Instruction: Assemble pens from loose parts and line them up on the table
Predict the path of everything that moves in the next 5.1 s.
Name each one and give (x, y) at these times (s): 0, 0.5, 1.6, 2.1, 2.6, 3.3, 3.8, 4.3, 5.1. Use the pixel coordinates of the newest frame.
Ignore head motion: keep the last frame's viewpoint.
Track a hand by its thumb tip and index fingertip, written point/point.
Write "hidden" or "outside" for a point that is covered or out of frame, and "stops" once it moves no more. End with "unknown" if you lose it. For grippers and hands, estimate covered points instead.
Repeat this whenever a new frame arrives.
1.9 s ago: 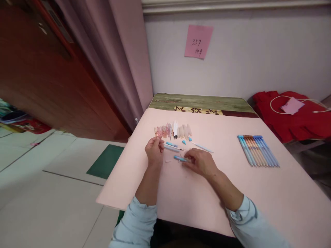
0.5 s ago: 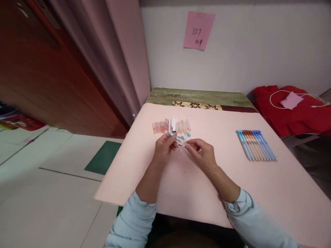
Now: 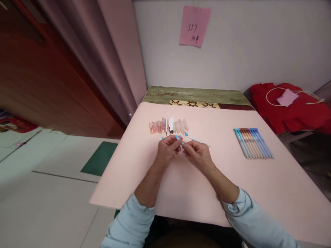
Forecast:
blue upper pen barrel: (179, 139) (155, 131) (153, 132) (170, 135) (172, 136) (153, 131) (172, 136) (174, 137) (160, 132)
left hand: (182, 141)/(182, 139) (157, 130)/(159, 131) (152, 131)/(153, 130) (171, 134)/(171, 133) (174, 137)/(174, 135) (151, 132)/(153, 130) (173, 136)/(173, 135) (176, 138)/(177, 136) (159, 131)/(161, 133)
right hand: (184, 146)/(185, 150) (186, 145)/(185, 148) (196, 135)/(195, 130) (189, 135)/(189, 134) (189, 136)/(190, 135) (195, 132)/(197, 130) (184, 141)/(185, 139) (183, 141)/(185, 140) (184, 140)/(185, 142)

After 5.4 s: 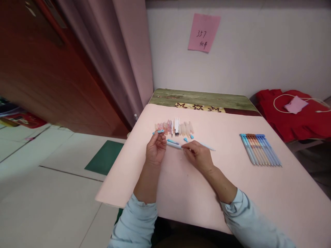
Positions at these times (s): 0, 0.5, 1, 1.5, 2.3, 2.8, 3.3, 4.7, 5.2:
blue upper pen barrel: (159, 132) (156, 132) (151, 131) (170, 135) (179, 139) (181, 141) (167, 134) (178, 138) (180, 139)
left hand: (158, 131)/(160, 131) (155, 132)/(158, 131) (148, 132)/(152, 130) (171, 134)/(172, 135) (183, 140)/(183, 141) (179, 139)/(181, 141) (165, 134)/(168, 133) (181, 137)/(181, 140) (182, 139)/(182, 141)
right hand: (186, 149)/(183, 148) (182, 151)/(182, 151) (184, 150)/(183, 152) (197, 138)/(198, 138) (188, 145)/(192, 141) (189, 145)/(190, 146) (188, 153)/(185, 153) (190, 145)/(189, 145) (189, 145)/(189, 147)

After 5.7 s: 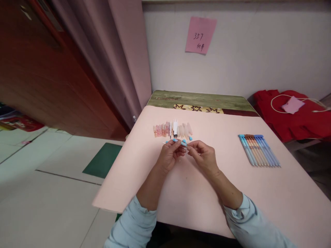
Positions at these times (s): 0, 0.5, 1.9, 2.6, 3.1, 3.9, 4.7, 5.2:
blue upper pen barrel: (178, 141) (180, 143) (169, 138) (167, 137) (173, 139) (171, 138) (173, 138) (169, 136)
pale blue lower pen barrel with refill: hidden hidden (198, 145) (195, 146) (191, 147) (189, 147) (190, 146) (185, 145)
left hand: (182, 142)/(181, 143) (182, 143)/(183, 146) (165, 136)/(168, 137) (165, 138)/(168, 134) (170, 137)/(173, 138) (177, 139)/(176, 139) (179, 140)/(178, 140) (177, 138)/(176, 138)
right hand: (189, 148)/(188, 148) (186, 148)/(189, 151) (199, 147)/(198, 146) (195, 147)/(193, 146) (193, 148)/(191, 146) (190, 148)/(192, 146) (191, 146)/(192, 147) (186, 150)/(189, 145)

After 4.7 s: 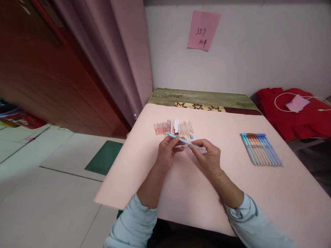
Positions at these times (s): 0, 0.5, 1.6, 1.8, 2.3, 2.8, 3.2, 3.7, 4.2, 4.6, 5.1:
blue upper pen barrel: (173, 136) (170, 134) (174, 135) (174, 136) (173, 135) (176, 136) (197, 126) (195, 128) (196, 126) (191, 130) (183, 137)
pale blue lower pen barrel with refill: (191, 145) (186, 144) (188, 146) (188, 147) (185, 145) (187, 147) (201, 140) (199, 139) (200, 137) (197, 140) (194, 146)
small blue pen topper: (185, 139) (185, 139) (185, 139) (185, 139) (185, 139) (185, 139) (185, 139) (185, 139) (182, 134) (180, 130) (176, 131)
left hand: (179, 138)/(178, 138) (178, 137)/(176, 136) (180, 138)/(179, 137) (181, 139)/(181, 141) (181, 140)/(183, 141) (184, 141)/(185, 142) (169, 134)/(171, 134) (184, 139)/(183, 137) (187, 140)/(186, 140) (183, 133)/(179, 132) (175, 130)/(173, 131)
right hand: (192, 145)/(193, 145) (187, 148)/(190, 143) (186, 149)/(189, 150) (187, 148)/(189, 150) (188, 146)/(186, 153) (185, 150)/(185, 151) (198, 140)/(196, 138) (199, 139)/(198, 138) (199, 138)/(198, 138) (196, 141)/(195, 141) (193, 147)/(191, 146)

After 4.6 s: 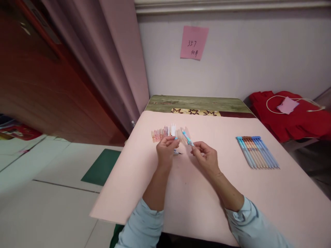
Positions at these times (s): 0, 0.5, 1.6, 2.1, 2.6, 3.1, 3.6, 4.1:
blue upper pen barrel: (187, 137) (180, 144) (178, 143) (220, 130) (238, 142) (238, 141) (238, 142) (237, 145)
pale blue lower pen barrel with refill: (193, 147) (191, 153) (187, 154) (224, 144) (243, 153) (243, 150) (244, 153) (245, 161)
small blue pen topper: (176, 138) (172, 139) (172, 137) (218, 122) (236, 137) (235, 137) stops
left hand: (180, 140)/(176, 139) (171, 138)/(170, 138) (175, 138)/(171, 137) (161, 132)/(167, 135) (165, 132)/(169, 135) (166, 133)/(169, 136) (156, 134)/(158, 136) (149, 136)/(150, 137)
right hand: (193, 148)/(192, 147) (190, 154)/(188, 152) (188, 153)/(187, 152) (224, 144)/(223, 143) (246, 153)/(245, 153) (244, 151)/(244, 152) (243, 150)/(246, 149) (182, 148)/(182, 149)

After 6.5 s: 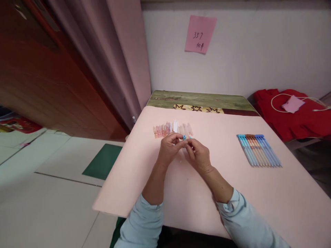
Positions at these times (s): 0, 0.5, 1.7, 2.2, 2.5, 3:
blue upper pen barrel: (185, 138) (170, 133) (163, 135) (163, 135) (164, 135) (170, 136)
pale blue lower pen barrel: (182, 147) (182, 147) (180, 144) (180, 141) stops
left hand: (187, 141)/(184, 140) (171, 132)/(172, 131) (162, 135)/(163, 132) (164, 135)/(163, 132) (164, 135)/(164, 132) (171, 138)/(171, 135)
right hand: (188, 144)/(185, 143) (204, 136)/(200, 135) (189, 147)/(186, 147) (187, 147)/(184, 146) (187, 147)/(186, 148) (192, 140)/(190, 138)

